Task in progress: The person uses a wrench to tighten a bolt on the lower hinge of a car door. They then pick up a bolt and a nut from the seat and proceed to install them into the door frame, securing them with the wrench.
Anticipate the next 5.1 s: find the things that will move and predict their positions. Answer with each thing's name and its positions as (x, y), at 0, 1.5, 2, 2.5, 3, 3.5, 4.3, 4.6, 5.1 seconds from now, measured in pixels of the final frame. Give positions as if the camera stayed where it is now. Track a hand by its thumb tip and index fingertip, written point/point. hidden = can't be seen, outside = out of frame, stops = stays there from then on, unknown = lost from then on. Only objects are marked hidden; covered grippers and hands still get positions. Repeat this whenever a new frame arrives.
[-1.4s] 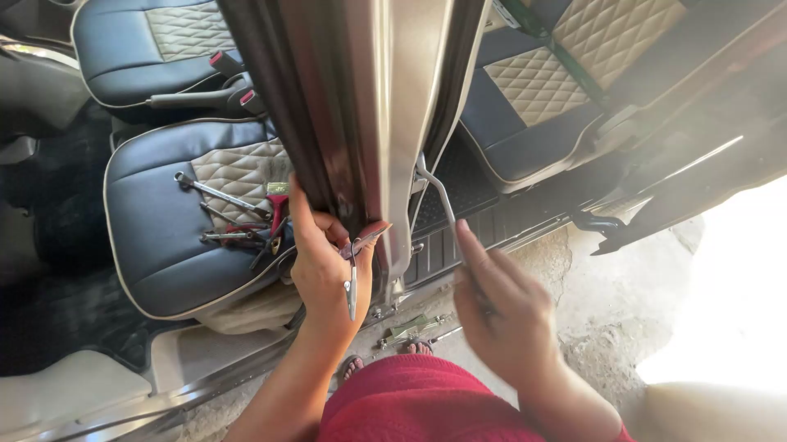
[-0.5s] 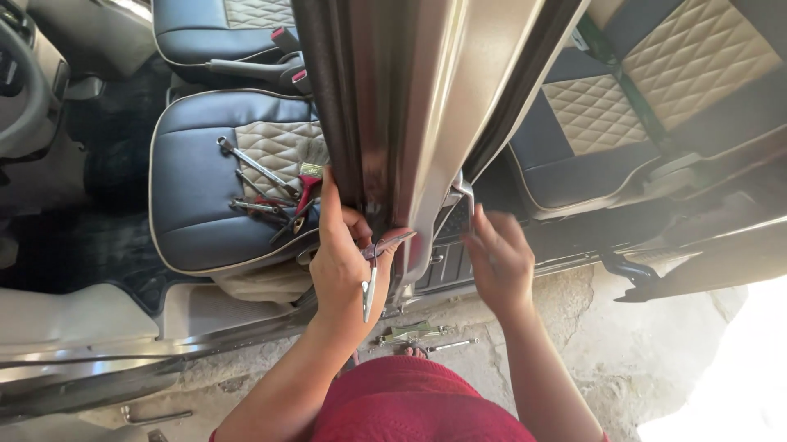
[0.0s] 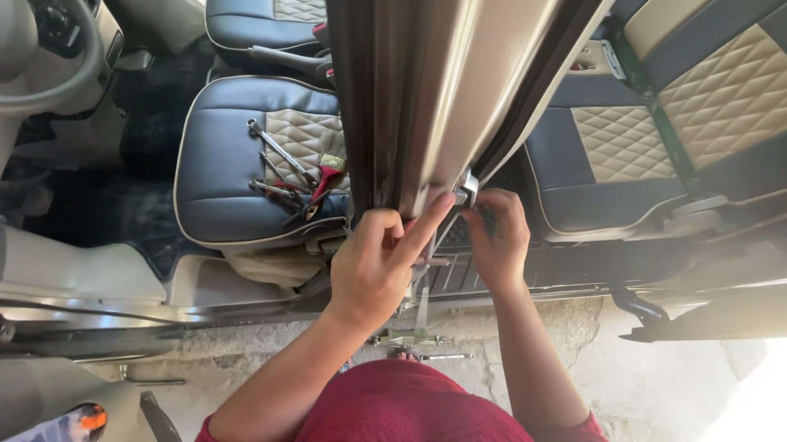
silver offset ring wrench: (472, 199) (488, 249) (470, 247) (477, 245) (477, 236) (477, 193) (467, 207) (477, 204) (479, 203)
thin tester probe with wire: (423, 273) (371, 259) (383, 246) (386, 245) (379, 244) (378, 243) (445, 256) (445, 257) (439, 259)
left hand: (413, 225)/(442, 207) (420, 213)/(349, 161) (422, 213)/(343, 152) (420, 204)/(342, 151) (421, 214)/(342, 153) (414, 208)/(330, 153) (420, 214)/(464, 189) stops
right hand: (466, 209)/(481, 194) (480, 282)/(496, 233) (455, 288)/(477, 233) (463, 298)/(485, 238) (471, 275)/(485, 233) (470, 204)/(485, 184) (457, 225)/(489, 191) (472, 223)/(489, 200) (464, 224)/(488, 199)

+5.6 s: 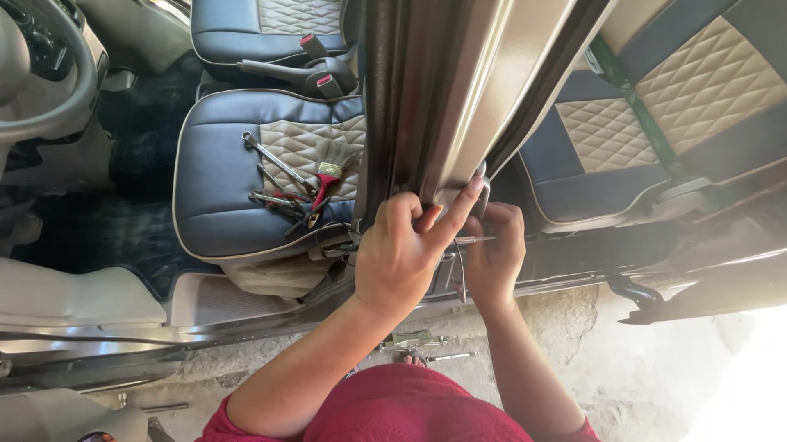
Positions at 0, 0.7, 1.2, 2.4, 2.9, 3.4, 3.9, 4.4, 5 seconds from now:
silver offset ring wrench: (483, 203) (609, 242) (511, 242) (525, 179) (525, 183) (522, 176) (534, 201) (475, 248) (429, 267)
thin tester probe with wire: (457, 252) (458, 254) (400, 243) (427, 239) (442, 238) (445, 241) (448, 239) (440, 304) (406, 333)
small metal bolt: hidden hidden (476, 190) hidden hidden (481, 165) stops
left hand: (433, 212)/(476, 186) (425, 203)/(471, 187) (451, 199)/(371, 147) (451, 203)/(392, 146) (451, 207)/(410, 157) (473, 194)/(406, 163) (473, 189)/(411, 162) (483, 274)/(471, 260) (432, 292)/(438, 303)
right hand: (472, 217)/(482, 207) (603, 280)/(589, 251) (518, 243)/(472, 250) (480, 172)/(482, 163) (489, 169)/(486, 169) (472, 175)/(478, 162) (544, 204)/(498, 170) (479, 258)/(471, 246) (497, 163)/(491, 159)

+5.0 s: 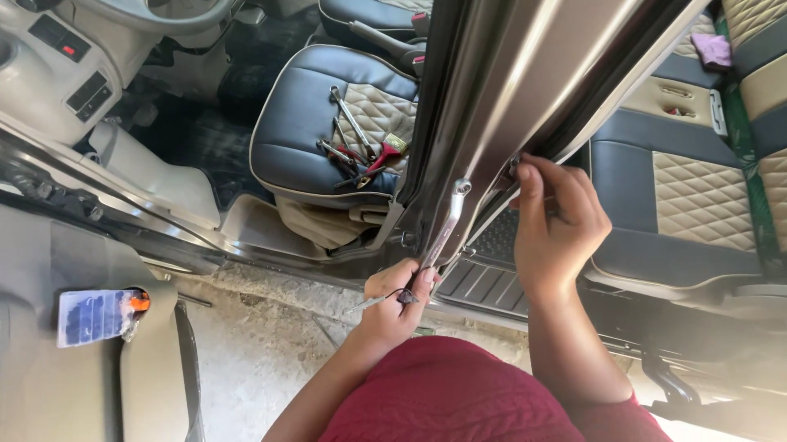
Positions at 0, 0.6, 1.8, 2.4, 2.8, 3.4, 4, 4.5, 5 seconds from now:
silver offset ring wrench: (437, 247) (461, 238) (450, 246) (454, 247) (447, 250) (456, 253) (454, 254) (449, 258) (446, 256)
thin tester probe with wire: (393, 297) (409, 286) (404, 295) (405, 295) (398, 301) (405, 301) (403, 304) (399, 308) (395, 307)
left hand: (430, 270)/(434, 284) (449, 258)/(450, 274) (440, 270)/(447, 284) (441, 271)/(446, 285) (435, 276)/(442, 289) (442, 277)/(446, 293) (442, 279)/(445, 293) (436, 283)/(440, 298) (433, 281)/(436, 296)
right hand: (531, 165)/(527, 160) (515, 163)/(527, 160) (527, 159)/(527, 162) (513, 166)/(526, 156) (520, 163)/(523, 160) (513, 168)/(522, 159) (513, 164)/(522, 156) (528, 173)/(531, 162) (522, 161)/(524, 159)

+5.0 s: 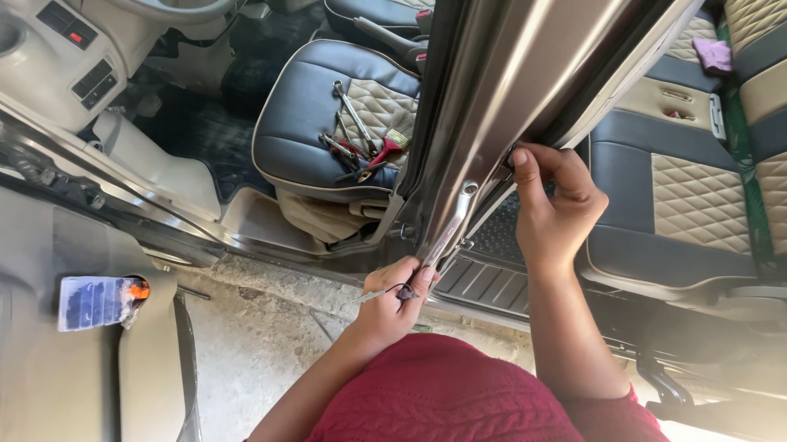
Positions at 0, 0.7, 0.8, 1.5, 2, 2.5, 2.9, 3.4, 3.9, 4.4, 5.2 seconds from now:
silver offset ring wrench: (443, 244) (453, 242) (453, 242) (451, 244) (447, 247) (441, 246) (438, 247) (439, 250) (440, 257) (447, 271) (428, 262)
thin tester probe with wire: (392, 292) (404, 285) (404, 286) (403, 291) (399, 292) (392, 291) (391, 291) (390, 294) (396, 305) (414, 327) (397, 306)
left hand: (429, 268)/(432, 283) (439, 265)/(442, 279) (439, 265)/(443, 279) (439, 268)/(442, 282) (434, 269)/(439, 284) (428, 269)/(431, 284) (426, 269)/(429, 283) (426, 273)/(431, 286) (427, 280)/(435, 294) (443, 299)/(457, 309) (438, 284)/(441, 280)
right hand: (519, 150)/(521, 148) (527, 162)/(531, 149) (531, 160)/(528, 146) (515, 156)/(525, 143) (522, 155)/(517, 152) (511, 157)/(521, 144) (521, 162)/(531, 146) (520, 155)/(524, 148) (517, 154)/(520, 147) (526, 171)/(521, 169) (432, 276)/(421, 256)

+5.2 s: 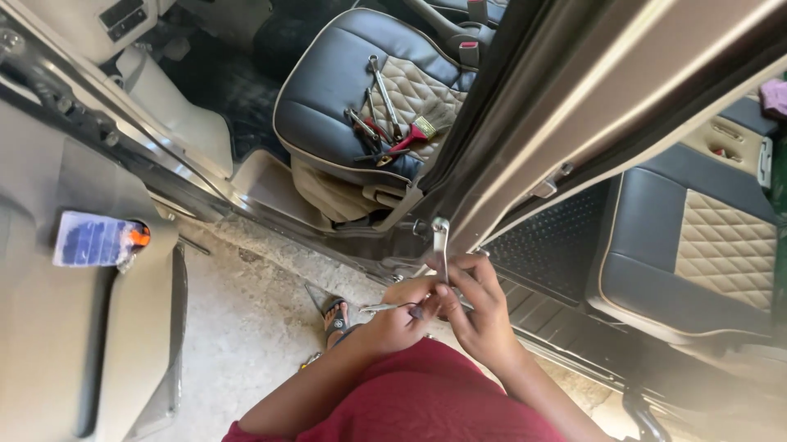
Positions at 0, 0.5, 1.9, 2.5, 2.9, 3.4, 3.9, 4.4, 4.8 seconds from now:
silver offset ring wrench: (440, 268) (361, 157) (337, 94) (326, 190) (422, 248) (521, 243) stops
thin tester probe with wire: (400, 308) (336, 171) (352, 132) stops
left hand: (447, 293)/(450, 287) (364, 167)/(373, 169) (331, 103)/(332, 97) (353, 171)/(352, 204) (470, 194)/(477, 186) (545, 186)/(561, 161) (543, 183)/(565, 160) stops
right hand: (442, 283)/(434, 261) (417, 259)/(405, 246) (397, 266)/(387, 253) (499, 241)/(500, 222) (590, 190)/(585, 172) (578, 159)/(580, 155) (575, 157)/(581, 152) (586, 158)/(579, 158) (578, 161)/(574, 162)

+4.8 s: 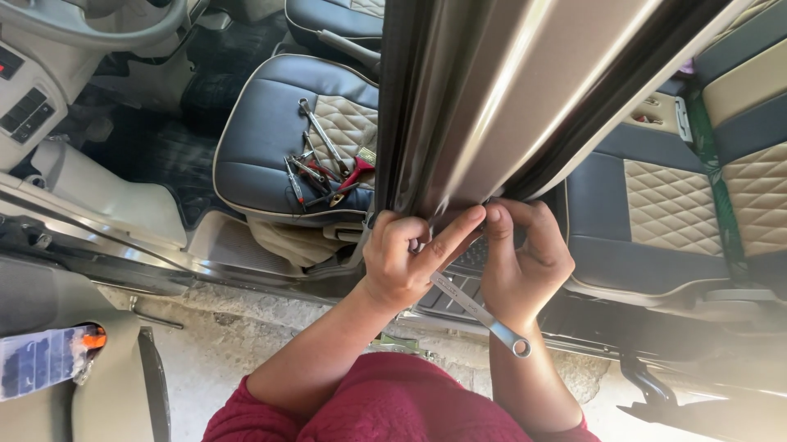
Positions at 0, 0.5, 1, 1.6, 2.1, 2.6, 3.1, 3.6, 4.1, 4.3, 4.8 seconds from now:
left hand: (463, 229)/(481, 216) (463, 228)/(477, 217) (458, 239)/(446, 206) (463, 240)/(448, 204) stops
right hand: (493, 203)/(490, 203) (481, 210)/(493, 192) (488, 205)/(494, 200) (480, 212)/(496, 199) (479, 211)/(492, 201) (487, 212)/(493, 204) (479, 216)/(495, 205) (480, 212)/(490, 207) (479, 217)/(490, 206) (481, 217)/(500, 197) (483, 208)/(492, 204)

